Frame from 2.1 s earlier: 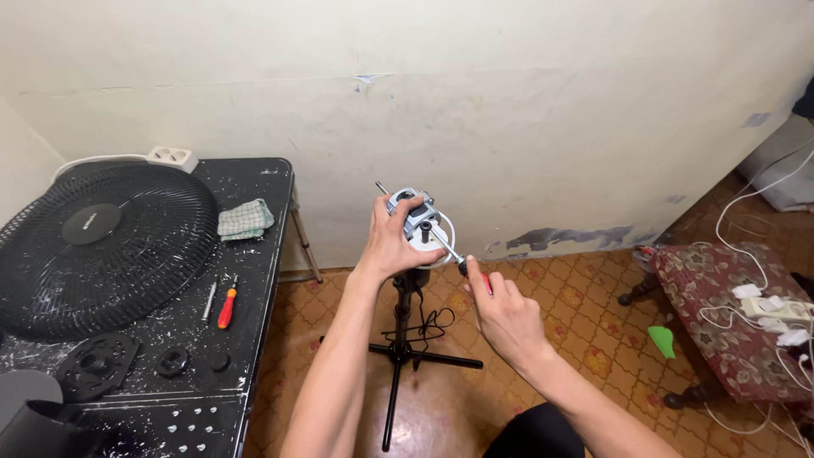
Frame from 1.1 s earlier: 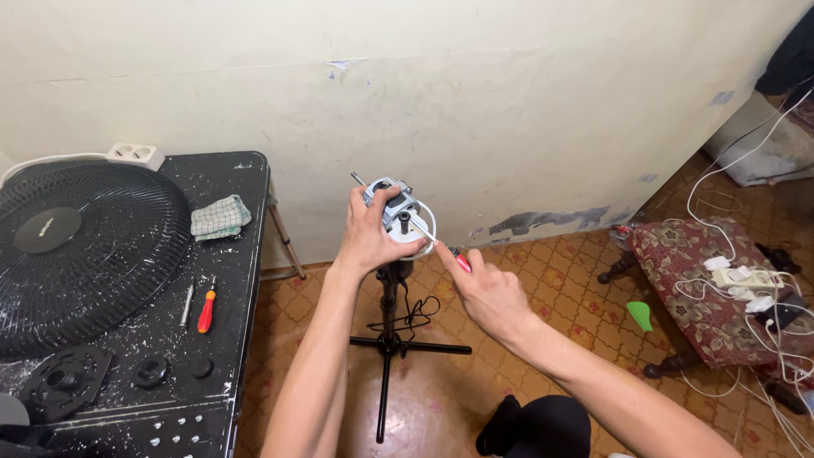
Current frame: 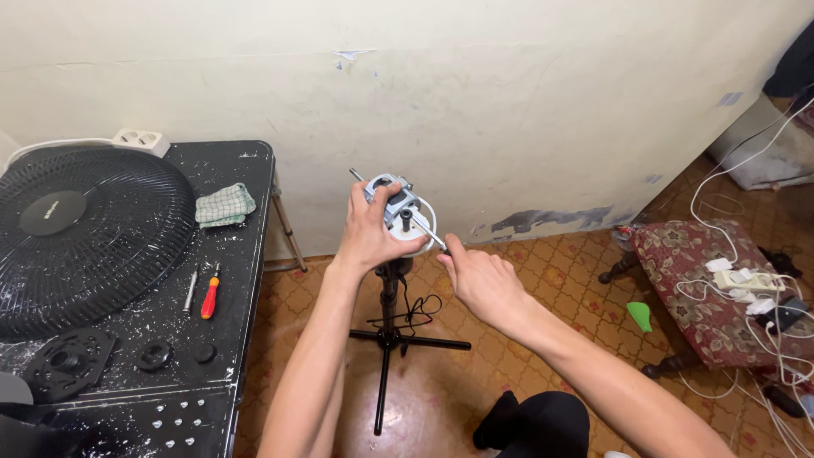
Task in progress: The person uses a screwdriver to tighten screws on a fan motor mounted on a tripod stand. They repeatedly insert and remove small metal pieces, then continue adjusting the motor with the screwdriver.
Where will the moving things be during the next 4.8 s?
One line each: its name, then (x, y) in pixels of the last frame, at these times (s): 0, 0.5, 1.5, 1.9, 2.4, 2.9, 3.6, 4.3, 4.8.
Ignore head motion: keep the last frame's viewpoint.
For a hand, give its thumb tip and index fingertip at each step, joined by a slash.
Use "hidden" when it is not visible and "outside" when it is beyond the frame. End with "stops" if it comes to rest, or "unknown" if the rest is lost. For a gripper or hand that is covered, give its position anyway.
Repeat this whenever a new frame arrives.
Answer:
large red and black screwdriver: (445, 249) (452, 257) (426, 275) (312, 270) (232, 275) stops
left hand: (423, 238)/(396, 184) (419, 240)/(401, 181) (430, 314)/(410, 297) (317, 301)/(301, 288) (236, 300)/(224, 301) (236, 301)/(221, 293) (425, 266)/(428, 227) (416, 242)/(427, 214) (417, 249)/(426, 218)
right hand: (442, 258)/(451, 245) (452, 268)/(451, 245) (419, 288)/(430, 265) (436, 245)/(440, 215) (427, 253)/(425, 224) (459, 244)/(461, 221) (441, 249)/(435, 239) (426, 236)/(416, 240) (421, 238)/(410, 245)

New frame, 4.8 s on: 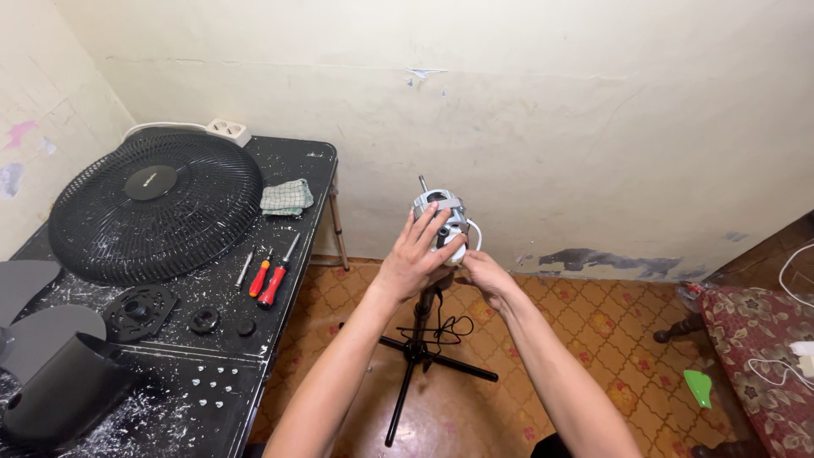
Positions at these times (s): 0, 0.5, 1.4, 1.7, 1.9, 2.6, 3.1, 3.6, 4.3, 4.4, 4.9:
small silver screw: hidden hidden hidden hidden hidden hidden hidden (182, 386) (165, 380) (180, 370) (354, 311)
left hand: (452, 264)/(464, 235) (456, 290)/(415, 251) (440, 277)/(420, 238) (440, 281)/(424, 246) (432, 287)/(419, 253) (297, 330)/(295, 320) (165, 400)/(169, 385) (178, 393)/(179, 389) (158, 385)/(163, 379) (175, 377)/(181, 368) (347, 312)/(354, 311)
right hand: (460, 255)/(447, 260) (454, 254)/(441, 258) (470, 250)/(451, 253) (473, 271)/(466, 260) (483, 275)/(484, 267) (413, 308)/(411, 303) (284, 361)/(264, 358) (272, 363)/(252, 356) (293, 347)/(270, 339) (293, 342)/(271, 336) (364, 329)/(359, 310)

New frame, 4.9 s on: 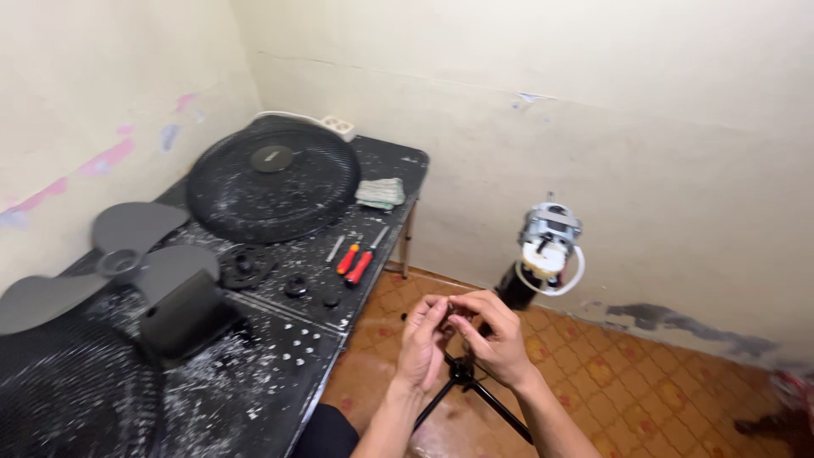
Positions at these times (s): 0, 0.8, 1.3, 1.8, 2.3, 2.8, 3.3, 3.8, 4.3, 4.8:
small silver screw: (448, 303) (527, 325) (578, 339) (570, 362) (550, 370) (561, 338) (556, 315) (538, 303) stops
left hand: (438, 303)/(445, 303) (543, 301)/(590, 296) (546, 289)/(609, 286) (539, 308)/(608, 313) (536, 314)/(584, 323) (526, 301)/(534, 308) (536, 304)/(544, 305) (533, 305)/(537, 310) (534, 306)/(536, 310) (535, 305)/(519, 300)
right hand: (456, 320)/(456, 301) (569, 357)/(568, 335) (562, 409)/(583, 376) (587, 400)/(590, 383) (550, 376)/(559, 366) (565, 341)/(567, 338) (565, 322)/(563, 318) (547, 305)/(542, 301) stops

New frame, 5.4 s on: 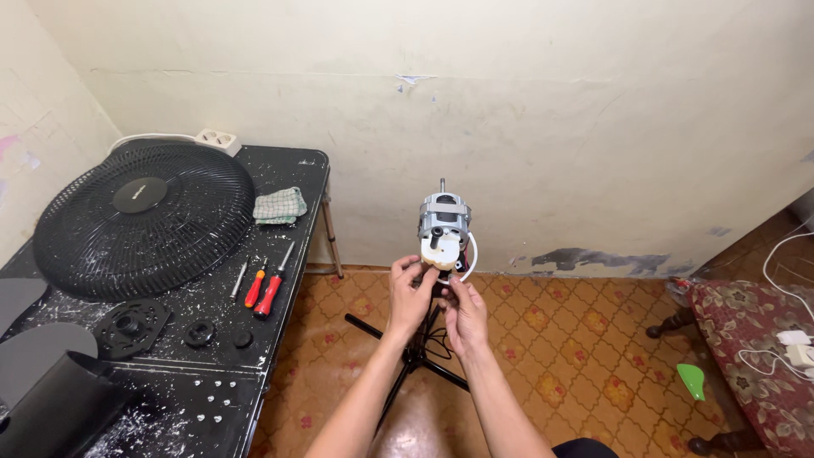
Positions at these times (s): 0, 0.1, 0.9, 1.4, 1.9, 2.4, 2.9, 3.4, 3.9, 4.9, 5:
left hand: (433, 273)/(432, 268) (432, 271)/(432, 270) (443, 286)/(437, 272) (443, 281)/(438, 275) (445, 280)/(442, 266) (446, 279)/(442, 264) (445, 278)/(422, 248) (433, 265)/(440, 266) (429, 264)/(430, 262) (430, 266)/(420, 261) (418, 268)/(408, 264)
right hand: (457, 281)/(455, 282) (454, 280)/(452, 279) (453, 275)/(447, 277) (459, 277)/(451, 279) (460, 275)/(452, 276) (461, 272)/(455, 275) (458, 270)/(453, 273) (464, 270)/(453, 269) (484, 273)/(478, 269) (461, 268)/(455, 268) (462, 267)/(456, 267)

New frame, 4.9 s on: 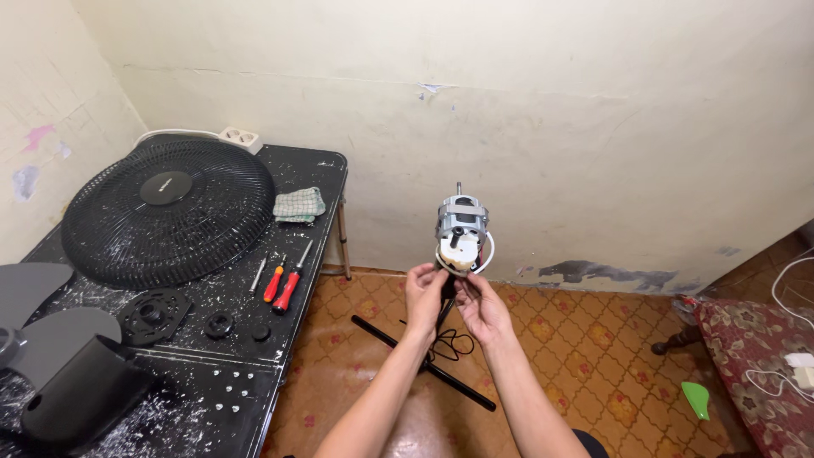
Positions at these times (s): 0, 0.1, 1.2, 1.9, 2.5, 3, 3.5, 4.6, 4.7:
small red and orange screwdriver: (276, 279) (276, 279) (266, 258) (429, 271) (437, 267) (441, 274) (511, 297) (487, 274) (485, 289)
left hand: (443, 271)/(433, 266) (431, 273)/(421, 268) (270, 272)/(260, 272) (426, 274)/(440, 271) (434, 271)/(449, 265) (431, 269)/(454, 268) (449, 285)/(435, 283) (453, 278)/(447, 274) (453, 278)/(447, 273)
right hand: (472, 275)/(466, 275) (473, 275)/(468, 274) (475, 275)/(470, 274) (476, 276)/(469, 275) (454, 295)/(461, 276) (444, 293)/(451, 270) (489, 300)/(495, 301) (473, 269)/(471, 277) (489, 280)/(478, 280)

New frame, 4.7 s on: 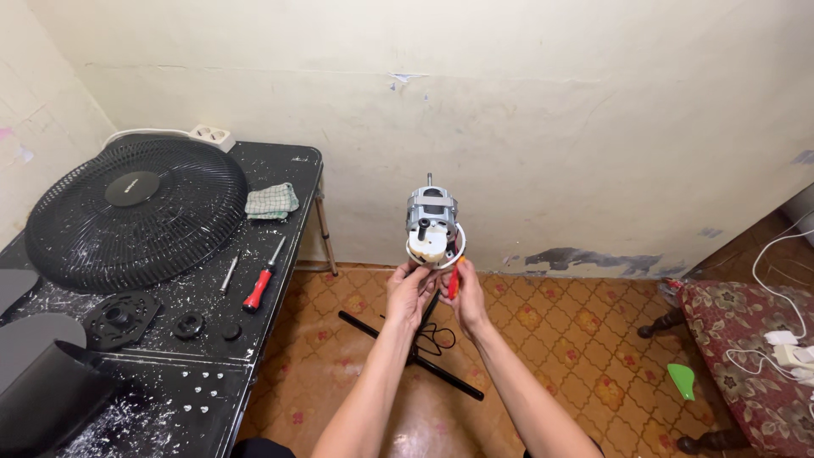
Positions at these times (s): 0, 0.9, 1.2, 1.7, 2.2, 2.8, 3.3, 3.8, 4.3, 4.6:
small red and orange screwdriver: (455, 274) (447, 285) (445, 284) (443, 283) (441, 279) (445, 282) (442, 283) (439, 283) (436, 284) (428, 281)
left hand: (427, 264)/(421, 260) (434, 266)/(415, 251) (433, 266)/(415, 249) (432, 265)/(415, 249) (427, 268)/(415, 251) (431, 269)/(418, 247) (437, 268)/(427, 257) (439, 273)/(437, 267) (435, 270)/(428, 267) (423, 269)/(398, 241)
right hand: (462, 265)/(451, 265) (444, 287)/(447, 278) (441, 289)/(441, 279) (437, 285)/(442, 279) (436, 283)/(441, 280) (437, 281)/(445, 276) (441, 283)/(432, 278) (441, 277)/(431, 278) (435, 290)/(440, 281) (429, 287)/(429, 278)

